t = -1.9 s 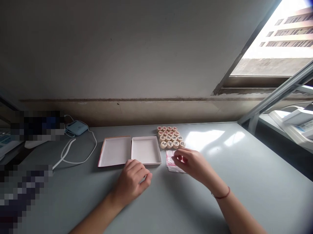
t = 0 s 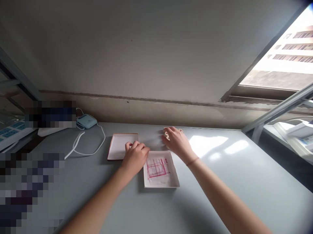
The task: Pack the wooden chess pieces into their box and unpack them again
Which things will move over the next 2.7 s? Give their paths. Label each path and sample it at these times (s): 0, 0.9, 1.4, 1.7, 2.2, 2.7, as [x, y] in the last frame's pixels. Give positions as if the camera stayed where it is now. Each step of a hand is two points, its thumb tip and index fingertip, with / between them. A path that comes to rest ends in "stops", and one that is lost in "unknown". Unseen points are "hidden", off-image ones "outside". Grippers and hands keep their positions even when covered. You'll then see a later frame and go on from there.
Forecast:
round wooden chess piece: [166, 130] [156, 148] [151, 158] [150, 157] stops
round wooden chess piece: hidden [159, 152] [167, 146] [159, 153] [152, 157] hidden
left hand: [145, 150]/[149, 154] [155, 152]/[158, 144] [153, 158]/[153, 159] [149, 157]/[150, 158] [141, 152]/[147, 153] [152, 157]/[153, 152]
right hand: [164, 136]/[164, 134] [154, 148]/[154, 146] [165, 145]/[165, 143] [160, 156]/[155, 151] [153, 158]/[152, 160] [171, 130]/[170, 129]

